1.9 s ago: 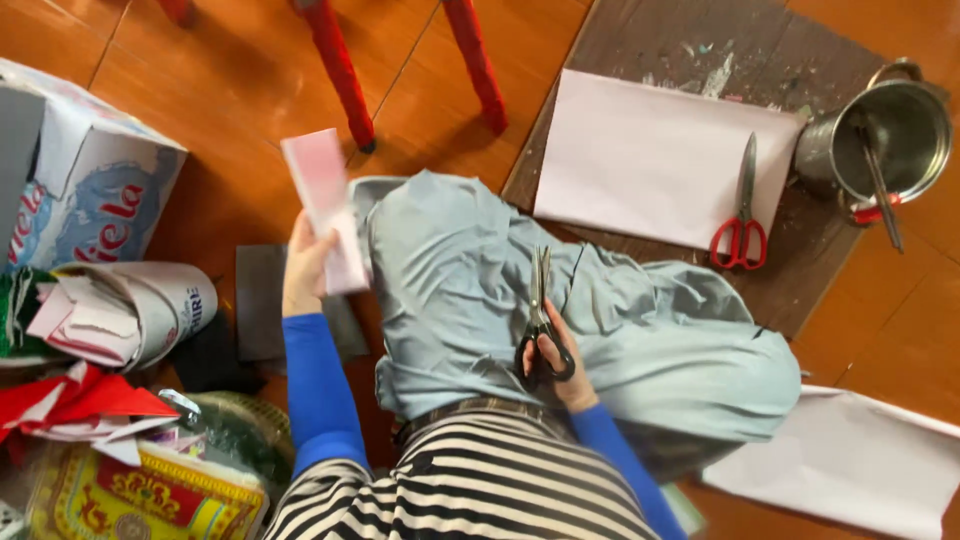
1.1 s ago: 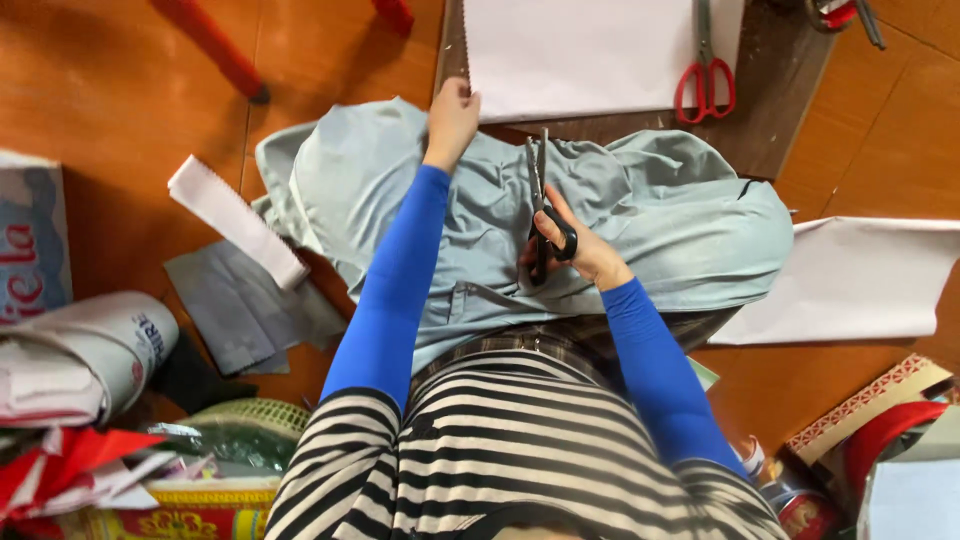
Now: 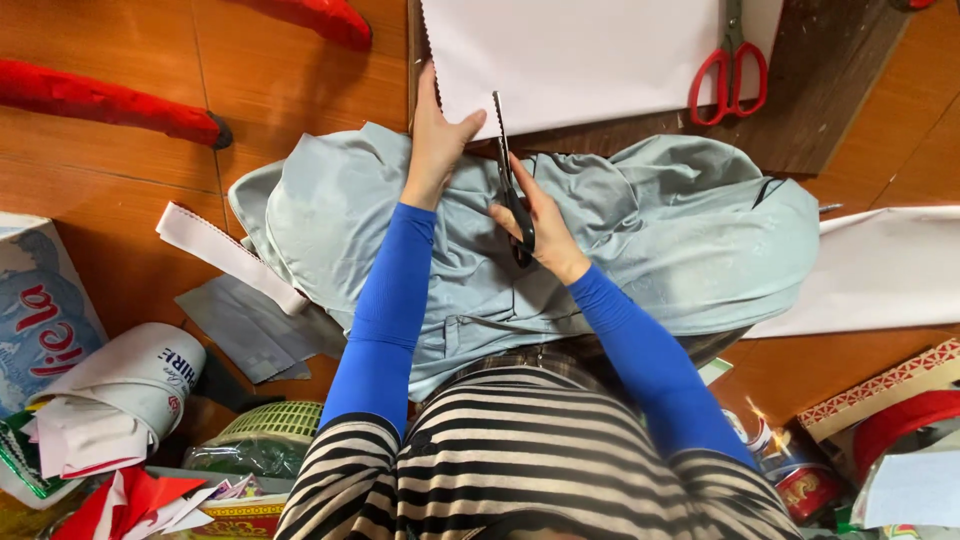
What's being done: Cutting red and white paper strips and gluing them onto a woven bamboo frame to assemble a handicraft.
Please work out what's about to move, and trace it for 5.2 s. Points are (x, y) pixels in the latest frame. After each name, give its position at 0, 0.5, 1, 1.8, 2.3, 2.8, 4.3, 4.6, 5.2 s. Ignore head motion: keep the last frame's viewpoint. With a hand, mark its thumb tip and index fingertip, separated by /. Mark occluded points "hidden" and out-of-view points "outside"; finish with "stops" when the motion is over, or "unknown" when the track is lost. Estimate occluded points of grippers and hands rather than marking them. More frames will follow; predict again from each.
black-handled pinking shears: (510, 187) (498, 156) (490, 107) (488, 85) (483, 40) (482, 0) (573, 170) (568, 172) (537, 216)
folded white paper sheet: (600, 57) (590, 41) (588, 6) (589, 2) (592, 5) outside outside outside (602, 29)
zigzag-edged white paper strip: hidden hidden hidden hidden hidden (454, 34) (212, 247) stops
left hand: (484, 114)/(443, 54) (471, 106)/(421, 38) (467, 104)/(420, 37) (465, 90)/(422, 31) (461, 101)/(421, 30) (465, 89)/(423, 30) (446, 110)/(439, 91) (487, 82)/(483, 83) (494, 83)/(459, 25)
right hand: (490, 213)/(509, 154) (474, 182)/(491, 123) (469, 138)/(484, 80) (467, 102)/(486, 50) (461, 62)/outside (454, 27)/outside (551, 185)/(571, 133) (547, 190)/(568, 140) (541, 218)/(537, 178)

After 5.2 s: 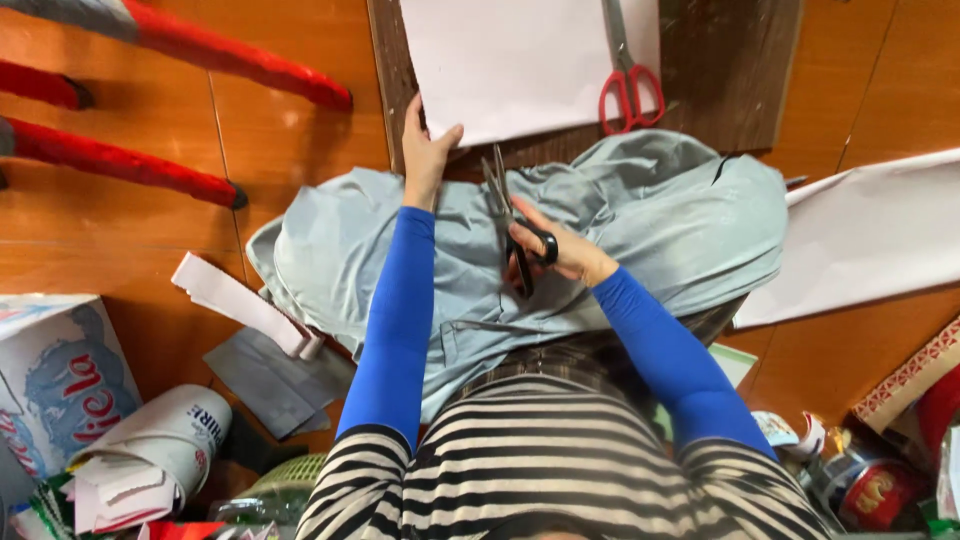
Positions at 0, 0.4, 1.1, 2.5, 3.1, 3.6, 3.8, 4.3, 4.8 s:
black-handled pinking shears: (514, 228) (498, 189) (488, 194) (461, 104) (456, 71) (450, 45) (459, 59) (547, 177) (544, 190)
folded white paper sheet: (533, 63) (529, 74) (519, 73) (509, 45) (518, 40) (546, 36) stops
zigzag-edged white paper strip: hidden hidden hidden hidden hidden (427, 75) (430, 59) (232, 295) (244, 305)
left hand: (462, 125)/(428, 86) (465, 135)/(427, 98) (457, 143)/(421, 104) (448, 141)/(415, 91) (455, 133)/(418, 94) (450, 130)/(416, 89) (428, 141)/(401, 83) (271, 331)/(229, 302) (431, 139)/(425, 123)
right hand: (515, 226)/(512, 197) (488, 201)/(493, 163) (475, 217)/(484, 168) (444, 122)/(456, 75) (439, 97)/(454, 45) (431, 68)/(446, 11) (438, 63)/(449, 9) (536, 189)/(543, 145) (538, 202)/(543, 157)

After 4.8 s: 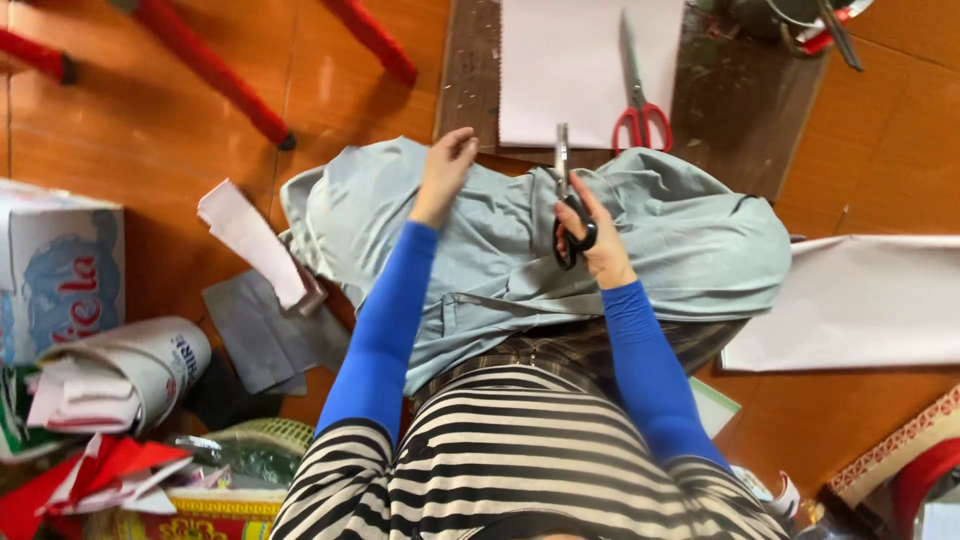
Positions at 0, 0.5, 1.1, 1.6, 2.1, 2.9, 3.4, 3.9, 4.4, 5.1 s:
black-handled pinking shears: (566, 201) (583, 184) (588, 189) (530, 203) (527, 184) (521, 150) (522, 123) (523, 95) (525, 77) (577, 211)
folded white paper sheet: (588, 69) (582, 79) (559, 100) (561, 116) (555, 107) (559, 89) (559, 94) (561, 90) (588, 89) (588, 89)
zigzag-edged white paper strip: hidden hidden hidden hidden hidden hidden hidden hidden (498, 87) (271, 264)
left hand: (474, 143)/(472, 130) (528, 135)/(512, 128) (509, 151)/(497, 133) (515, 153)/(501, 130) (510, 155)/(497, 133) (506, 133)/(482, 92) (505, 139)/(483, 96) (507, 135)/(482, 92) (509, 132)/(481, 92) (291, 290)/(246, 260)
right hand: (559, 207)/(569, 174) (580, 179)/(591, 161) (580, 195)/(593, 164) (520, 211)/(530, 187) (516, 193)/(524, 162) (505, 157)/(529, 113) (504, 133)/(525, 96) (503, 112)/(527, 74) (508, 90)/(532, 49) (564, 218)/(577, 186)

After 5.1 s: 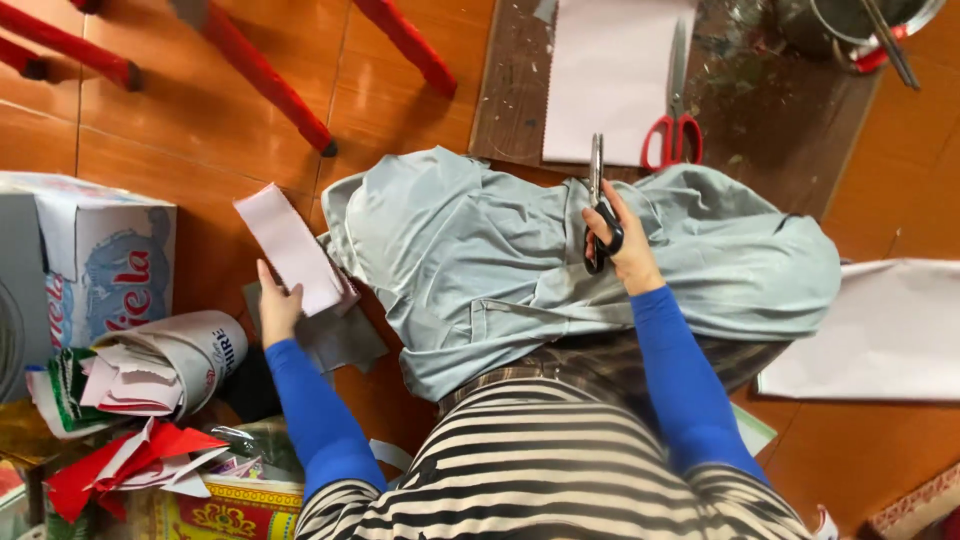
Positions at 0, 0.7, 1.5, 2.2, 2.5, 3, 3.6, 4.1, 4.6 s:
black-handled pinking shears: (598, 207) (600, 191) (682, 141) (552, 213) (553, 205) (553, 176) (551, 146) (560, 119) (563, 87)
red-handled scissors: (675, 111) (675, 111) (732, 112) (736, 103) stops
folded white paper sheet: (618, 78) (614, 57) (585, 73) (572, 107) (569, 108) (572, 103) (571, 87) (580, 90) (582, 93)
left hand: (309, 275)/(266, 244) (548, 104)/(529, 93) (543, 124)/(534, 102) (531, 141)/(508, 98) (531, 139)/(507, 95) (533, 141)/(512, 97) (532, 137)/(513, 91) stops
right hand: (584, 213)/(600, 180) (592, 190)/(604, 166) (684, 128)/(696, 112) (537, 229)/(553, 189) (534, 222)/(554, 183) (538, 187)/(548, 160) (535, 147)/(551, 119) (537, 125)/(561, 87) (539, 94)/(565, 54)

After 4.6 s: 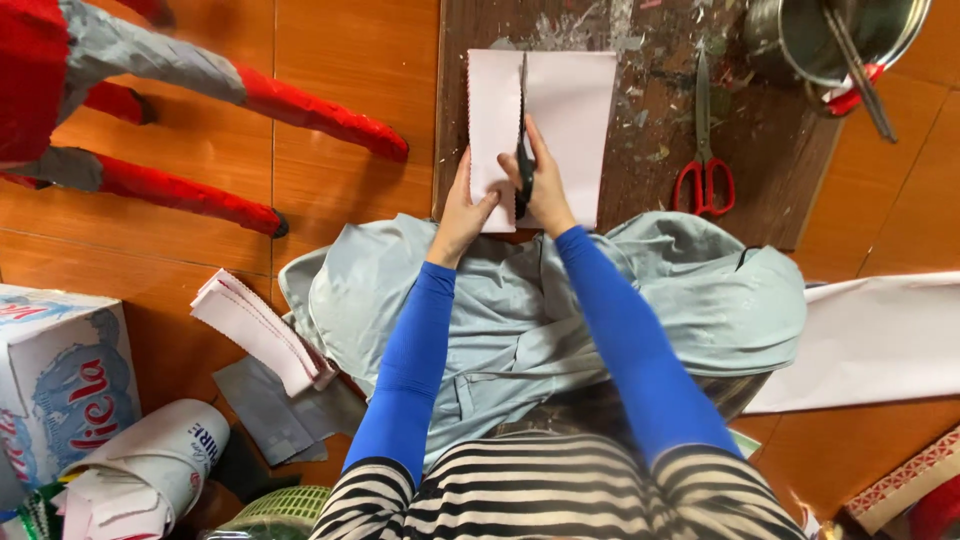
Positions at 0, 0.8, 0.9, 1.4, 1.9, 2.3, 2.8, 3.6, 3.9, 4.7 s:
black-handled pinking shears: (523, 143) (519, 131) (538, 145) (561, 265) (559, 248) (572, 275) (541, 314) (510, 255) (510, 225) (510, 222)
folded white paper sheet: (543, 138) (567, 103) (567, 103) (567, 103) (567, 103) (557, 127) (510, 116) (509, 133) (510, 124) (513, 134)
zigzag-edged white paper strip: hidden (483, 146) (466, 178) (252, 318) (239, 323) stops
left hand: (497, 190)/(477, 140) (481, 202)/(453, 151) (448, 239)/(425, 180) (274, 344)/(226, 336) (479, 185)/(478, 169) (523, 178)/(509, 178) (494, 179)/(472, 146) (499, 185)/(476, 151) (499, 183)/(476, 149) (494, 173)/(472, 131)
right hand: (499, 153)/(522, 108) (516, 132)/(529, 95) (538, 139)/(551, 101) (567, 244)/(572, 203) (551, 240)/(559, 206) (547, 269)/(560, 232) (531, 321)/(537, 273) (493, 270)/(513, 224) (493, 236)/(515, 195) (492, 232)/(511, 190)

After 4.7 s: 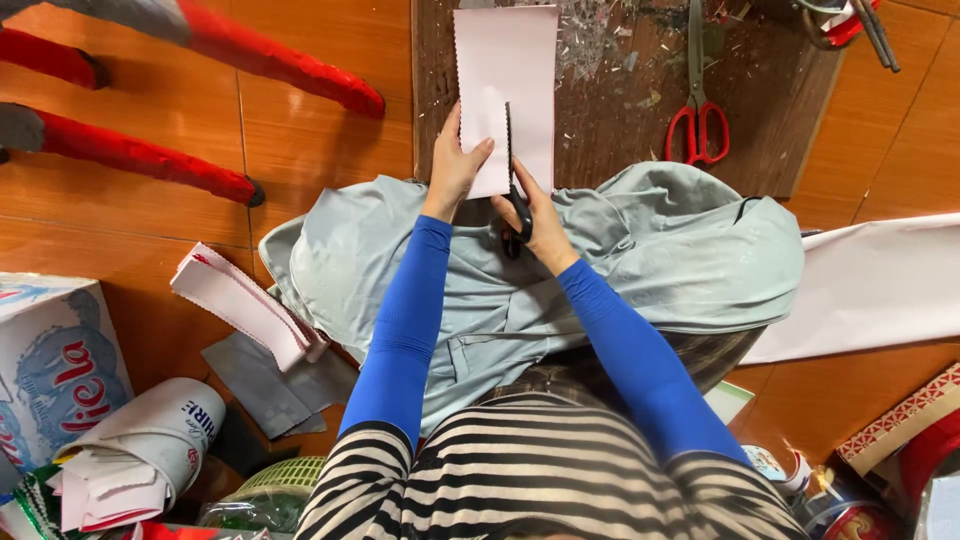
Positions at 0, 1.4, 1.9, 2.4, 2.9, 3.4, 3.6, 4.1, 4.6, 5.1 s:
black-handled pinking shears: (513, 186) (518, 111) (518, 98) (530, 52) (777, 42) (717, 68) (760, 96) stops
red-handled scissors: (696, 99) (696, 99) (696, 99) (696, 99) (696, 99) (696, 99) (696, 99) (696, 99) (696, 99) (702, 76)
folded white paper sheet: (506, 100) (529, 122) (535, 108) (534, 56) (534, 56) (534, 56) (534, 56) (521, 35) (464, 148) (457, 172)
zigzag-edged white paper strip: hidden hidden hidden (483, 96) (258, 324) (192, 371) (234, 333) (227, 322) stops
left hand: (491, 139)/(467, 96) (496, 152)/(476, 108) (495, 144)/(475, 99) (491, 129)/(473, 84) (281, 345)/(239, 306) (223, 380)/(164, 363) (253, 349)/(234, 334) (276, 229)/(259, 211) (460, 135)/(493, 147) (454, 149)/(479, 143)
right hand: (492, 200)/(509, 156) (497, 118)/(523, 72) (493, 106)/(522, 61) (521, 73)/(539, 21) (738, 126)/(773, 101) (683, 164)/(706, 117) (553, 190)/(555, 161) (509, 175)/(503, 165) (482, 264)/(472, 258) (683, 119)/(729, 59)

